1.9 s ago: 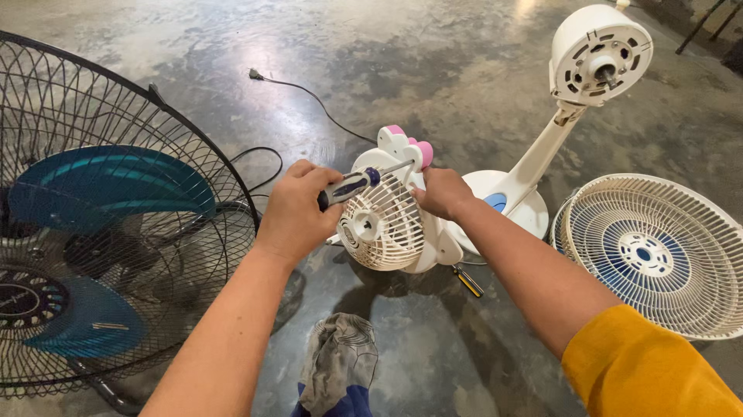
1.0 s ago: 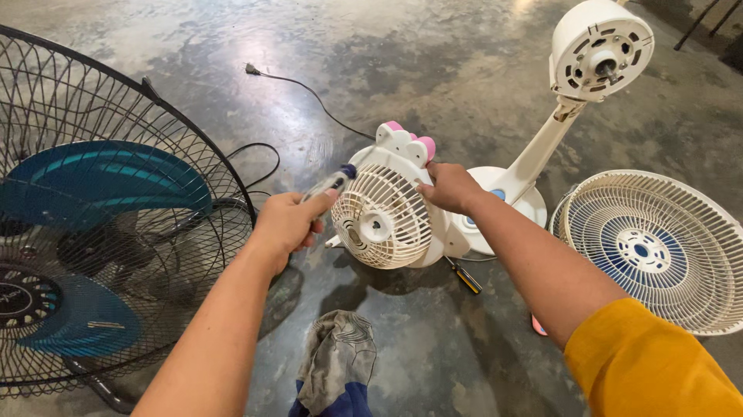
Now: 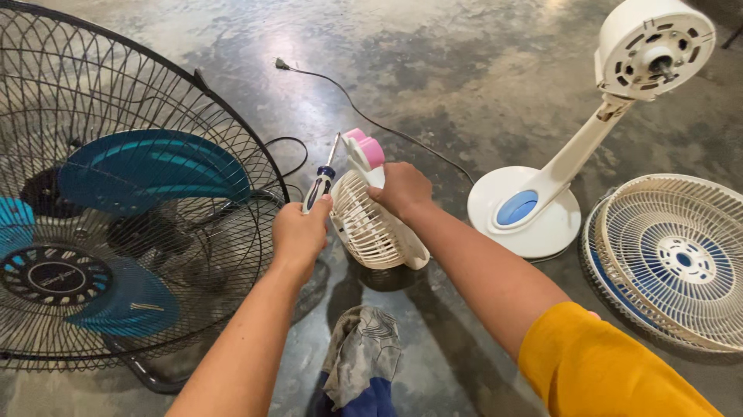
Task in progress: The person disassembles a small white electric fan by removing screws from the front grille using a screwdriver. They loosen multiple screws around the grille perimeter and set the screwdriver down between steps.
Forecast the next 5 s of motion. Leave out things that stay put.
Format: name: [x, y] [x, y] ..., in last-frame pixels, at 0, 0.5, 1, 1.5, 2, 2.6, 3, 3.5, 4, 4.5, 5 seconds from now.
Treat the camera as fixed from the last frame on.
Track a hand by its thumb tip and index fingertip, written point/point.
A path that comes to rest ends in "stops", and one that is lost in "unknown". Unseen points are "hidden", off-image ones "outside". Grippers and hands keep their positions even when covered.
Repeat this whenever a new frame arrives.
small white electric fan: [376, 217] [373, 222] [383, 225] [374, 214] [374, 214] [374, 214] [374, 214] [374, 214] [378, 220] [380, 215] [402, 225]
pink plastic bow: [366, 147] [361, 153] [363, 144] [365, 145] [365, 145] [365, 145] [365, 145] [365, 145] [366, 150] [372, 141] [390, 153]
blue and white screwdriver: [320, 186] [326, 190] [377, 185] [469, 209] [459, 246] [459, 264] [485, 278] stops
yellow and black screwdriver: [489, 278] [489, 278] [489, 278] [489, 278] [476, 267] [495, 251] [487, 237] [406, 161] [333, 201] [345, 214] [367, 207]
left hand: [329, 196]/[325, 222] [334, 202]/[328, 224] [376, 201]/[368, 218] [457, 221]/[444, 207] [457, 264]/[453, 248] [461, 301]/[463, 289] [473, 266]/[473, 264] [408, 166]/[414, 176] [336, 207]/[337, 213] [345, 220]/[340, 216] [366, 209]/[359, 199]
right hand: [368, 193]/[383, 179] [361, 194]/[379, 182] [379, 208]/[390, 179] [473, 231]/[478, 220] [477, 302]/[470, 282] [493, 272]/[495, 269] [480, 254]/[482, 253] [415, 196]/[416, 187] [363, 202]/[379, 166] [390, 191]/[399, 163] [420, 210]/[418, 183]

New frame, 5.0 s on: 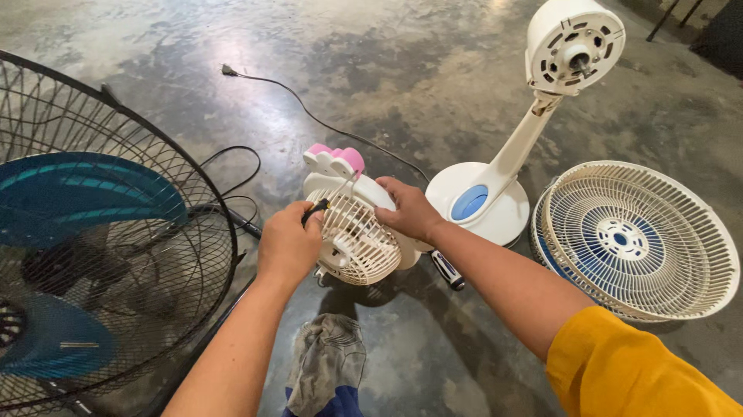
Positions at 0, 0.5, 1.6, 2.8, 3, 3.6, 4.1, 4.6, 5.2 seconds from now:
small white electric fan: [360, 226] [384, 222] [395, 224] [384, 222] stops
pink plastic bow: [341, 155] [377, 147] [382, 146] [378, 145] stops
yellow and black screwdriver: [317, 210] [335, 205] [378, 183] [362, 189] [361, 190] [358, 184] [359, 189] [353, 186] [350, 188]
left hand: [319, 212]/[313, 203] [337, 209]/[329, 197] [374, 194]/[364, 190] [347, 186]/[352, 205] [355, 197]/[343, 200] [349, 187]/[337, 193] [354, 200]/[336, 191] [346, 189]/[332, 195] [346, 197]/[330, 191]
right hand: [376, 210]/[373, 184] [413, 200]/[406, 181] [418, 201]/[402, 181] [410, 202]/[398, 185] [411, 199]/[399, 183] [408, 201]/[397, 187] stops

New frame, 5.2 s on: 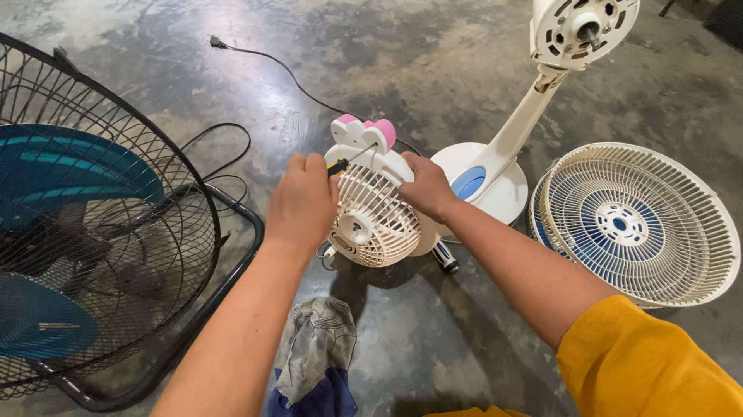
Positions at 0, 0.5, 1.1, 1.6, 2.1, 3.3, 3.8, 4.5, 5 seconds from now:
small white electric fan: [377, 208] [376, 209] [370, 208] [373, 213] [382, 216] [389, 219] [390, 219] [390, 222] [396, 221]
pink plastic bow: [370, 124] [368, 127] [364, 126] [363, 136] [375, 140] [388, 143] [393, 141] [386, 143] [399, 140]
yellow and black screwdriver: [337, 168] [337, 175] [299, 185] [317, 186] [331, 184] [345, 186] stops
left hand: [336, 179]/[319, 172] [329, 173]/[317, 184] [314, 192]/[295, 197] [352, 190]/[339, 191] [370, 203]/[344, 191] [380, 205]/[354, 197] [383, 209]/[355, 194] [382, 204]/[352, 196] [362, 196]/[340, 197]
right hand: [401, 188]/[393, 172] [400, 190]/[391, 170] [393, 190]/[390, 166] [387, 207]/[389, 179] [390, 205]/[396, 172] [402, 146]/[394, 152] [400, 138]/[389, 149] [386, 180]/[393, 142] [394, 182]/[404, 140]

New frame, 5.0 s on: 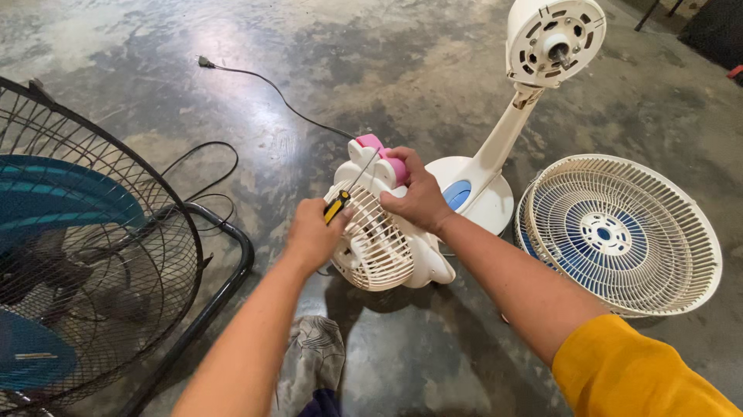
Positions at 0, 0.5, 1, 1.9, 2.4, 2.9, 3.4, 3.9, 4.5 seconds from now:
pink plastic bow: [384, 155] [401, 148] [401, 148] [397, 147] [397, 147] [393, 148] stops
yellow and black screwdriver: [336, 206] [348, 203] [351, 198] [353, 187] [348, 185] [343, 185] [335, 184] [336, 184] [340, 192]
left hand: [350, 211]/[329, 212] [351, 210]/[342, 195] [355, 204]/[346, 192] [353, 195]/[337, 184] [342, 194]/[333, 193] [330, 201]/[328, 182] [326, 192]/[322, 188] [328, 194]/[321, 179] [331, 190]/[324, 201]
right hand: [381, 196]/[389, 155] [399, 189]/[406, 148] [397, 188]/[405, 149] [393, 189]/[401, 149] [392, 187]/[400, 148] [388, 188]/[394, 148] stops

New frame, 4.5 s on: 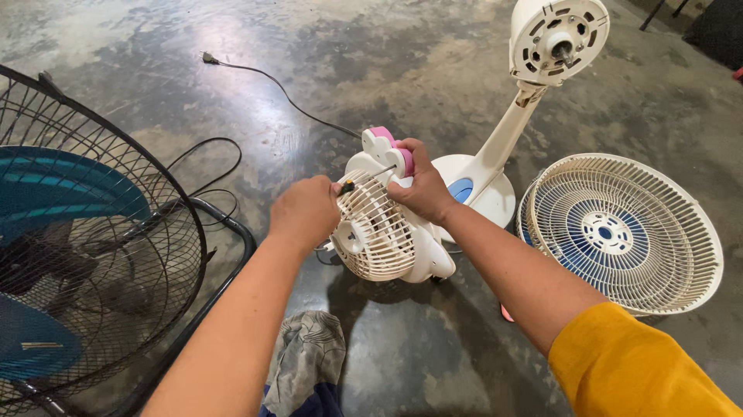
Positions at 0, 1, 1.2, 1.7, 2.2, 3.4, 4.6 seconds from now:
small white electric fan: [384, 224] [382, 224] [380, 223] [381, 224] [378, 224] [371, 216] [349, 218]
pink plastic bow: [395, 145] [392, 145] [392, 144] [395, 146] [395, 144] [387, 137] [338, 146]
yellow and black screwdriver: [345, 189] [336, 194] [333, 189] [336, 192] [337, 188] [302, 202] [290, 212]
left hand: [336, 186]/[328, 197] [341, 203]/[325, 189] [334, 196]/[322, 192] [340, 195]/[323, 178] [330, 187]/[321, 192] [310, 205]/[293, 207] [296, 216]/[287, 221]
right hand: [389, 186]/[398, 146] [386, 187]/[397, 146] [385, 187]/[398, 144] [387, 190]/[400, 146] [385, 192]/[403, 146] [373, 181]/[396, 138] [331, 182]/[349, 140]

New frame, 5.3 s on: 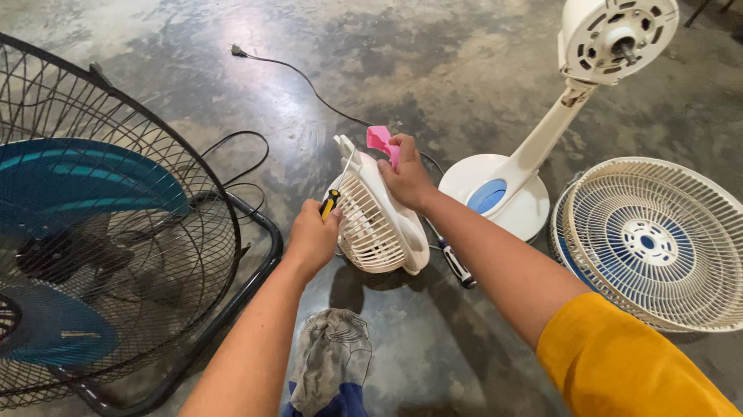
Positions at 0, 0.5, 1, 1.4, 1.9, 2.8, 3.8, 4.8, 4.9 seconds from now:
pink plastic bow: [383, 142] [439, 165] [488, 212] [478, 240] [475, 253] stops
yellow and black screwdriver: [329, 205] [395, 190] [452, 196] [450, 221] [457, 211] [337, 212] [301, 232] [333, 226] [339, 228]
left hand: [336, 209]/[324, 211] [403, 194]/[388, 196] [453, 212]/[439, 204] [450, 234]/[438, 226] [454, 224]/[447, 209] [346, 218]/[332, 217] [311, 234]/[304, 236] [342, 229]/[329, 223] [347, 230]/[334, 223]
right hand: [381, 164]/[393, 140] [440, 170]/[441, 163] [485, 232]/[481, 215] [477, 262]/[477, 238] [463, 231]/[468, 207] [384, 214]/[398, 187] [391, 229]/[396, 202] [434, 226]/[410, 200] [432, 223]/[411, 198]

